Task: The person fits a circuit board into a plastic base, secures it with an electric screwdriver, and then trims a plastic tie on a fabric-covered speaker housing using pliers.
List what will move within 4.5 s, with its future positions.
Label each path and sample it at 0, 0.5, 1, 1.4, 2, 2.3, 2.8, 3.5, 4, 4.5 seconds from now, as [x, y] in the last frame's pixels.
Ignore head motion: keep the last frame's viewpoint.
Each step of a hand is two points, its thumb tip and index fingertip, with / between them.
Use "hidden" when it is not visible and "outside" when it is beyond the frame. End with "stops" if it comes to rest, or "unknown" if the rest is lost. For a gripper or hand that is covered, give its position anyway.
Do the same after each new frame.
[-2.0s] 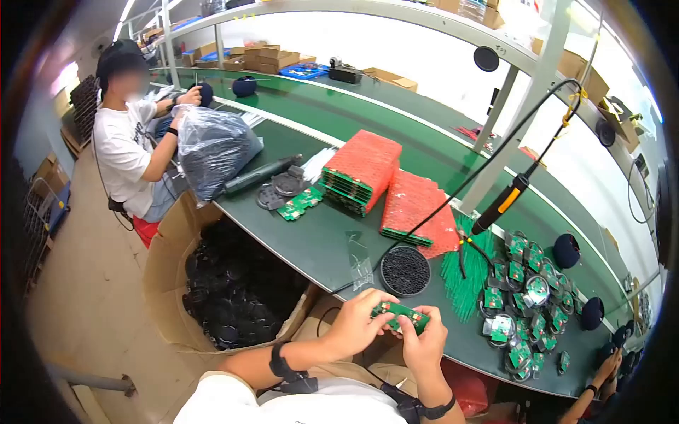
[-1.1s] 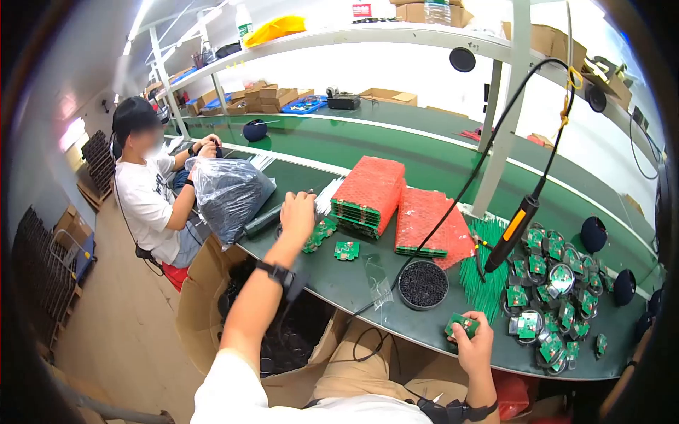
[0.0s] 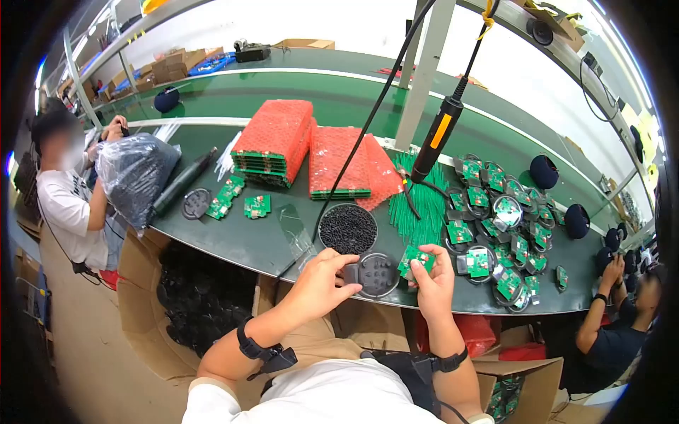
small green circuit board: [416, 263] [414, 262] [411, 263] [409, 263] [402, 266] [398, 272] [384, 274] hidden hidden hidden
round black plastic base: [375, 275] [386, 273] [384, 272] [384, 272] [383, 273] [383, 279] [383, 281] [389, 285] stops
left hand: [357, 285]/[357, 259] [378, 299]/[371, 264] [340, 260]/[335, 253] [330, 255]/[324, 249] [368, 301]/[368, 276] [377, 311]/[376, 290] [369, 297]/[374, 272] [375, 285]/[382, 266] [382, 291]/[384, 271] [383, 291]/[385, 272]
right hand: [412, 262]/[422, 247] [417, 258]/[421, 245] [410, 262]/[415, 247] [409, 263]/[412, 249] [401, 270]/[411, 254] [402, 271]/[409, 257] [401, 292]/[394, 272] [388, 287]/[392, 273] stops

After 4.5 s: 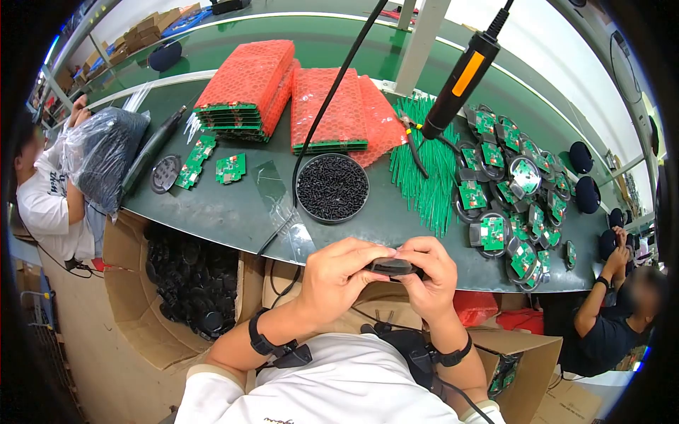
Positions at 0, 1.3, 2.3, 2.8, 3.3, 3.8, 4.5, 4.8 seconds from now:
round black plastic base: [395, 266] [392, 265] [387, 250] [389, 248] [389, 248] [388, 245] [387, 255] [387, 255]
black and orange electric screwdriver: [462, 85] [462, 85] [462, 85] [462, 85] [462, 85] [462, 85] [464, 96] [482, 149]
left hand: [385, 275]/[388, 251] [390, 276]/[390, 251] [383, 299]/[383, 262] [383, 297]/[382, 264] [380, 301]/[382, 264] [381, 293]/[386, 255] [340, 192]/[335, 189] [337, 178]/[335, 173]
right hand: [392, 272]/[396, 253] [392, 269]/[406, 254] [398, 260]/[405, 244] [398, 260]/[406, 243] [398, 260]/[405, 242] [401, 255]/[407, 240] [441, 128]/[448, 98] [440, 170]/[451, 129]

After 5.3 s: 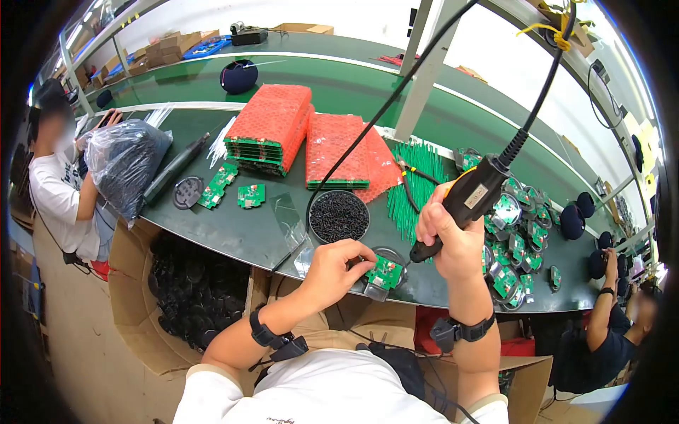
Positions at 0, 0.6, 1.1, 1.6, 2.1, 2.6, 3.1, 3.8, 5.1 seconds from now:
round black plastic base: [384, 272] [384, 272] [386, 273] [385, 272] [384, 272] [383, 271] [384, 271] [560, 251] hidden
black and orange electric screwdriver: [463, 205] [454, 207] [454, 210] [448, 210] [443, 209] [436, 221] [452, 184] [440, 99] [440, 99]
left hand: [369, 264]/[371, 258] [373, 268]/[379, 258] [378, 275]/[377, 255] [382, 304]/[377, 273] [382, 304]/[377, 273] [381, 304]/[378, 273] [365, 298]/[378, 270] [383, 282]/[384, 273] [382, 286]/[381, 278]
right hand: [427, 209]/[431, 191] [411, 203]/[420, 187] [407, 210]/[419, 190] [399, 210]/[411, 196] [390, 213]/[403, 199] [383, 220]/[399, 211] [425, 204]/[443, 170] [557, 272]/[562, 270] [449, 194]/[451, 192]

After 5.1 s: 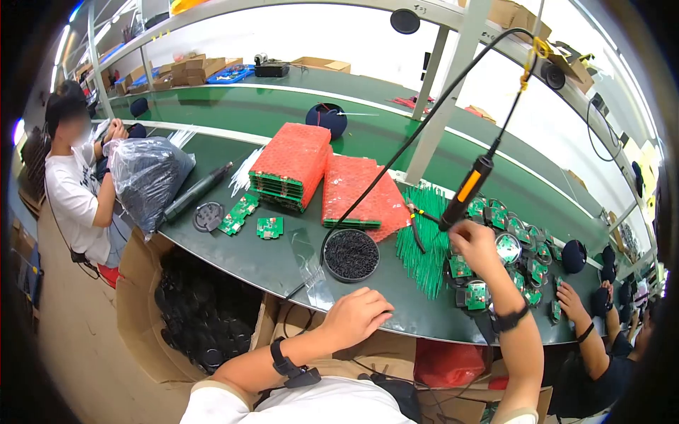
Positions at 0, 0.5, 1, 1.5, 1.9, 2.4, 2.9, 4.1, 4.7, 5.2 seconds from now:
black and yellow cutting pliers: [417, 219] [419, 212] [472, 156] [421, 141] [413, 142] [409, 139] [415, 140] [438, 181] [413, 203] [418, 214]
white plastic tie: [360, 114] [360, 114] [360, 114] [360, 114] [394, 102] [402, 99] [402, 101] [239, 141] hidden hidden
left hand: [388, 318]/[387, 310] [385, 318]/[387, 311] [293, 188]/[297, 185] [372, 119]/[373, 113] [384, 117]/[383, 116] [403, 118]/[401, 119] [410, 121]/[408, 122] [232, 152]/[229, 150] [234, 184]/[231, 181] [270, 245]/[268, 216]
right hand: [453, 235]/[454, 233] [424, 218]/[430, 218] [482, 153]/[481, 163] [422, 154]/[419, 142] [409, 151]/[411, 142] [403, 145]/[400, 134] [409, 147]/[408, 138] [435, 188]/[445, 192] [417, 206]/[431, 205] [421, 291]/[423, 291]

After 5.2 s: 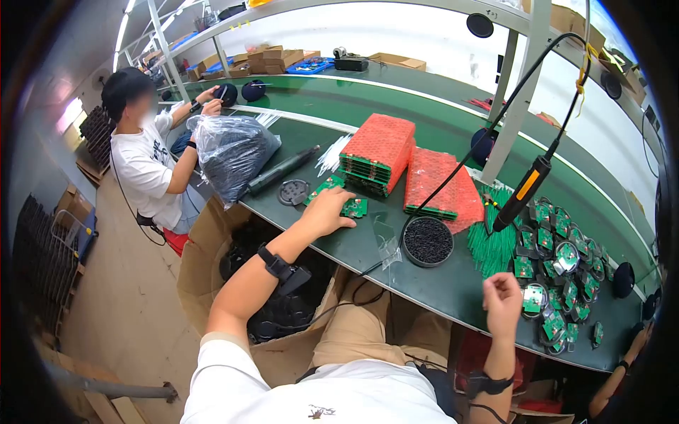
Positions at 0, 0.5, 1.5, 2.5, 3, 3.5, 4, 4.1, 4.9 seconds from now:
small green circuit board: [354, 208] [300, 190] [270, 181] [453, 302] [460, 307] [463, 315] [459, 311] [460, 311] [468, 296]
round black plastic base: [294, 192] [290, 188] [283, 180] [464, 294] [463, 286] [463, 286] [463, 286] [463, 286] [463, 293]
left hand: [353, 224]/[353, 197] [304, 199]/[294, 183] [278, 188]/[267, 168] [449, 319]/[463, 286] [454, 321]/[468, 288] [456, 331]/[470, 295] [453, 327]/[463, 291] [453, 327]/[464, 290] [450, 317]/[464, 273]
right hand: [487, 282]/[489, 283] [464, 293]/[468, 292] [464, 296]/[468, 294] [478, 306]/[483, 292] [476, 310]/[477, 294] [468, 311]/[477, 295] [468, 310]/[473, 296] [467, 308]/[472, 296] [479, 295]/[481, 288]

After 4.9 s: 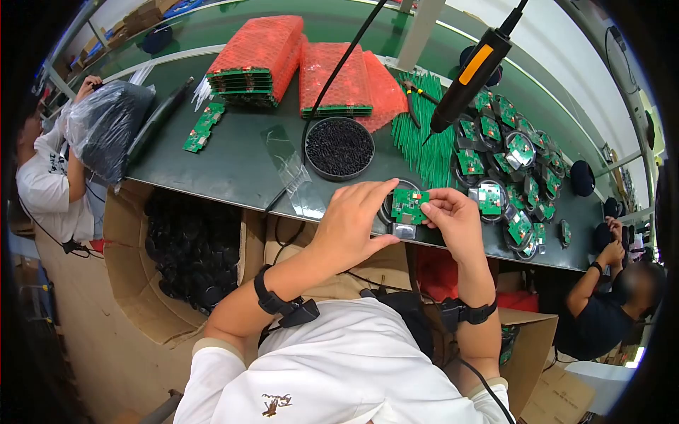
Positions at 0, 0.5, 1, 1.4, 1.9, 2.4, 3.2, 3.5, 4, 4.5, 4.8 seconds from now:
small green circuit board: [408, 207] [423, 205] [409, 206] [408, 205] [407, 205] [407, 205] [408, 205] [415, 195] hidden hidden hidden
round black plastic base: [401, 208] [404, 205] [407, 202] [405, 201] [405, 204] [406, 204] [405, 205] [411, 207] [416, 201] stops
left hand: [392, 241]/[396, 181] [408, 227]/[426, 175] [399, 240]/[403, 171] [397, 238]/[403, 184] [395, 241]/[402, 199] [391, 243]/[401, 200] [391, 241]/[400, 204] [401, 224]/[406, 191] [402, 206]/[404, 184] [401, 205]/[409, 185] [403, 203]/[410, 184]
right hand: [423, 204]/[424, 195] [428, 206]/[430, 193] [422, 208]/[422, 187] [419, 210]/[419, 193] [421, 218]/[423, 195] [423, 226]/[415, 207] [422, 229]/[415, 208] [424, 218]/[418, 194] [416, 207]/[416, 186] stops

